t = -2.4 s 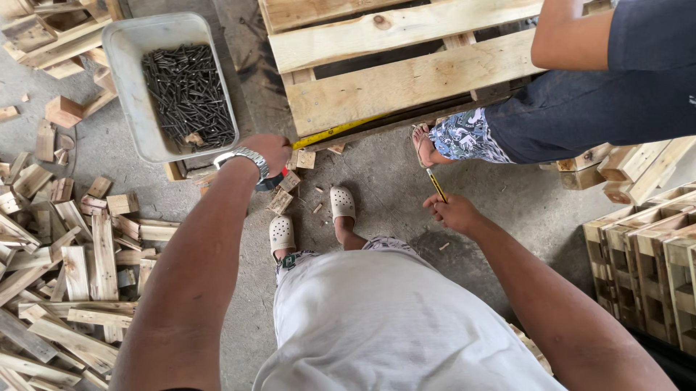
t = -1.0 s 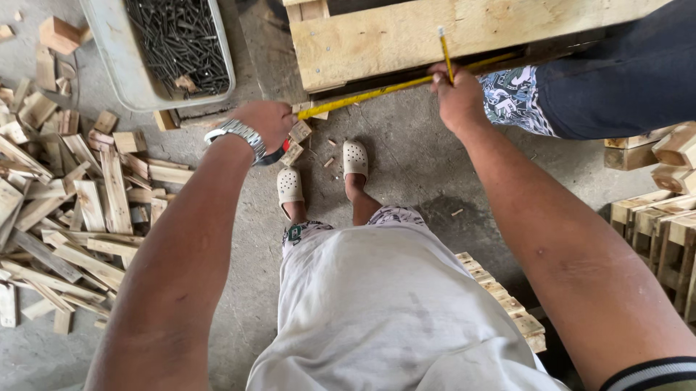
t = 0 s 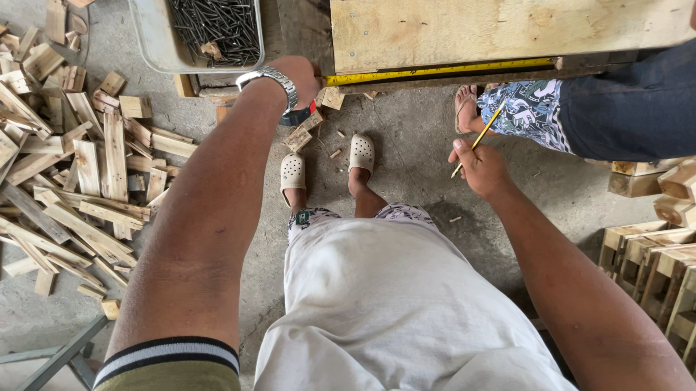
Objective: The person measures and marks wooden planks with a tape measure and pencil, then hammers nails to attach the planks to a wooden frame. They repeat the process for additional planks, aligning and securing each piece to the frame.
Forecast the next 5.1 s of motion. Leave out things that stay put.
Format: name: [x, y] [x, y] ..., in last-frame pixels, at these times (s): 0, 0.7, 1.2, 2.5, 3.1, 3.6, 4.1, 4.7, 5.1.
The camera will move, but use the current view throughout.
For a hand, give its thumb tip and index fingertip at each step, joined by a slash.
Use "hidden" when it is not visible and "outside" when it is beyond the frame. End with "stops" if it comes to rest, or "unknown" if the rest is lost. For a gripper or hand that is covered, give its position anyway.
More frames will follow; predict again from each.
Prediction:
black and red tape measure with yellow blade: [300, 112] [341, 146] [149, 363] outside outside outside outside outside outside
yellow pencil with white eraser: [478, 139] [417, 189] [304, 227] outside outside outside outside outside outside
left hand: [315, 83]/[314, 88] [333, 154]/[339, 146] [125, 343]/[141, 336] outside outside outside outside outside outside
right hand: [456, 142]/[453, 163] [397, 198]/[400, 204] [288, 235]/[298, 237] outside outside outside outside outside outside

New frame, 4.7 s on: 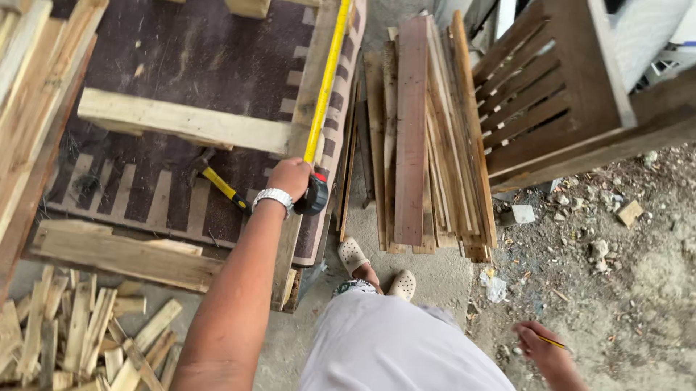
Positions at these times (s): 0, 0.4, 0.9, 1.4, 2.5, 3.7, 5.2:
black and red tape measure with yellow blade: [314, 194] [318, 202] [329, 207] [334, 208] [331, 207] [287, 384] [276, 354]
yellow pencil with white eraser: [552, 342] [494, 223] [358, 85] [347, 93] [341, 95] [362, 127] hidden
left hand: [309, 163]/[312, 171] [304, 166]/[301, 174] [309, 175]/[305, 184] [314, 184]/[308, 189] [311, 182]/[304, 187] [283, 338]/[290, 348] [270, 316]/[281, 321]
right hand: [517, 323]/[509, 324] [460, 220]/[456, 223] [337, 119]/[333, 114] [330, 124]/[330, 119] [325, 125]/[326, 122] [341, 121]/[335, 101] unknown

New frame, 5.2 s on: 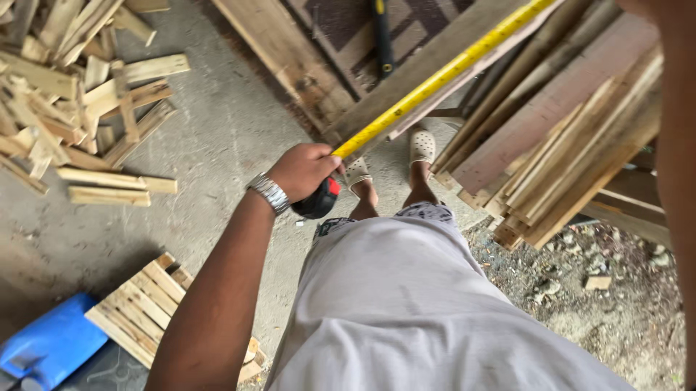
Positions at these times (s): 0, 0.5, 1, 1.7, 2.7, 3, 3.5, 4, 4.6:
black and red tape measure with yellow blade: [318, 199] [320, 199] [322, 198] [319, 202] [317, 203] [315, 204] [302, 207] [296, 209] [311, 223]
yellow pencil with white eraser: hidden hidden outside [592, 1] [592, 5] outside outside outside [526, 53]
left hand: [337, 160]/[339, 171] [336, 162]/[340, 175] [343, 156]/[338, 177] [336, 164]/[341, 173] [335, 163]/[339, 174] [335, 164]/[337, 176] [323, 170]/[325, 181] [316, 172]/[320, 184] [315, 177]/[323, 186]

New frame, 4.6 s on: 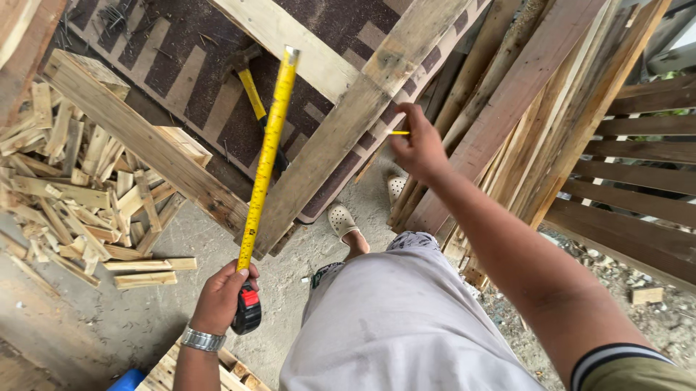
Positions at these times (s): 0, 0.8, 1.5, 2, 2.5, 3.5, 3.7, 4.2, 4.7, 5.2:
black and red tape measure with yellow blade: [247, 310] [271, 323] [247, 163] [272, 172] [261, 168] stops
yellow pencil with white eraser: [399, 134] [383, 127] [382, 124] [386, 124] [387, 126] [391, 133] [392, 133] [392, 132] [391, 127] [393, 125]
pale wooden plank with blocks underneath: [281, 35] [281, 35] [281, 35] [281, 35] [281, 35] [276, 19] [276, 20] [269, 18] [262, 20] [261, 20]
left hand: [246, 270]/[256, 275] [255, 285]/[266, 285] [208, 105]/[210, 123] [263, 136]/[255, 143] [268, 73]/[268, 76] [290, 54]/[276, 45] stops
right hand: [393, 138]/[400, 115] [374, 134]/[394, 105] [372, 135]/[394, 114] [373, 137]/[396, 119] [370, 137]/[392, 115] [372, 145]/[396, 108] stops

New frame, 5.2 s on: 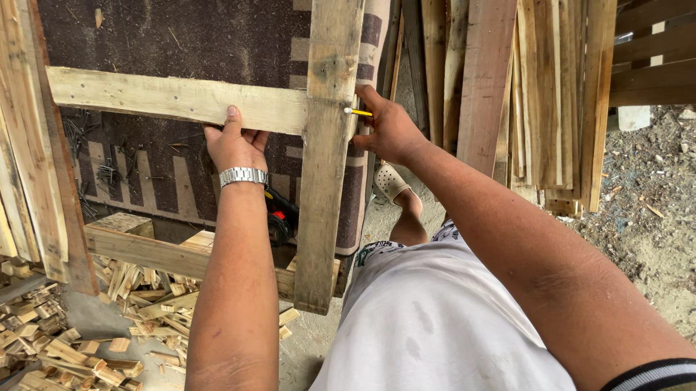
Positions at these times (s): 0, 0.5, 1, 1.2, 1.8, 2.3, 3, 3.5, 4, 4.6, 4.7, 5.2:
yellow pencil with white eraser: [360, 113] [467, 122] [578, 216] [568, 191] [533, 184] [302, 227] [282, 212] [224, 204] [212, 197] stops
claw hammer with yellow and black handle: [274, 200] [274, 200] [274, 200] [274, 200] [274, 200] [274, 200] [274, 200] [274, 200] [212, 165] [206, 168] [183, 176] [302, 239]
pale wooden plank with blocks underneath: [187, 99] [179, 85] stops
small bunch of dark nails: hidden hidden hidden hidden hidden hidden [113, 159] [111, 158] [89, 157] [113, 144] [109, 147] [86, 196]
left hand: [232, 109]/[214, 112] [234, 186]/[205, 172] [370, 309]/[358, 293] [399, 323]/[386, 306] [383, 337]/[373, 326] [236, 300]/[230, 290] [101, 156]/[106, 169] [106, 160]/[115, 168] [99, 155]/[84, 160] [127, 142]/[116, 140] [112, 138]/[109, 141] [76, 185]/[70, 183]
right hand: [356, 142]/[354, 92] [465, 152]/[471, 139] [608, 227]/[588, 229] [593, 207]/[580, 204] [541, 203]/[539, 194] [323, 256]/[327, 242] [285, 244]/[298, 233] [227, 224]/[238, 209] [218, 196]/[226, 165] [221, 173]/[220, 155] [202, 179]/[202, 163] [294, 252]/[294, 239]

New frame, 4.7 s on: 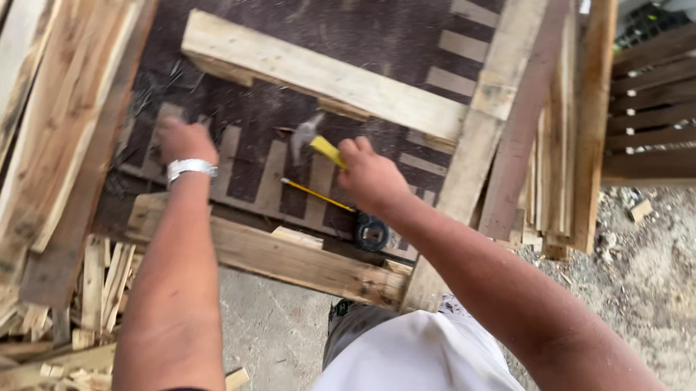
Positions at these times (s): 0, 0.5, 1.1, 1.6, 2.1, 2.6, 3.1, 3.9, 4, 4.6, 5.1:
claw hammer with yellow and black handle: [341, 163] [481, 234] [572, 251] [569, 251] [491, 136] [465, 136] [464, 134] [499, 141] [517, 159] [582, 241] [571, 216]
pale wooden plank with blocks underneath: [326, 76] [326, 76] [326, 76] [326, 76] [326, 76] [341, 96] [360, 96] [391, 101] stops
small bunch of dark nails: [177, 125] [249, 157] [459, 222] [466, 214] [431, 131] [433, 135] [434, 137] [430, 133] [421, 133] [430, 159] [457, 130]
left hand: [187, 117]/[177, 119] [240, 143]/[241, 139] [453, 204]/[454, 212] [460, 199]/[462, 198] [432, 130]/[433, 109] [445, 126]/[433, 113] [447, 126]/[432, 115] [433, 126]/[431, 121] [421, 128]/[424, 126] [439, 151]/[435, 151] [462, 121]/[464, 117]
right hand: [344, 172]/[348, 156] [477, 247]/[469, 236] [577, 255]/[567, 250] [577, 252]/[560, 239] [469, 178]/[487, 124] [447, 165]/[462, 124] [447, 165]/[462, 124] [475, 168]/[514, 112] [504, 180]/[531, 127] [587, 249]/[574, 223] [585, 230]/[575, 222]

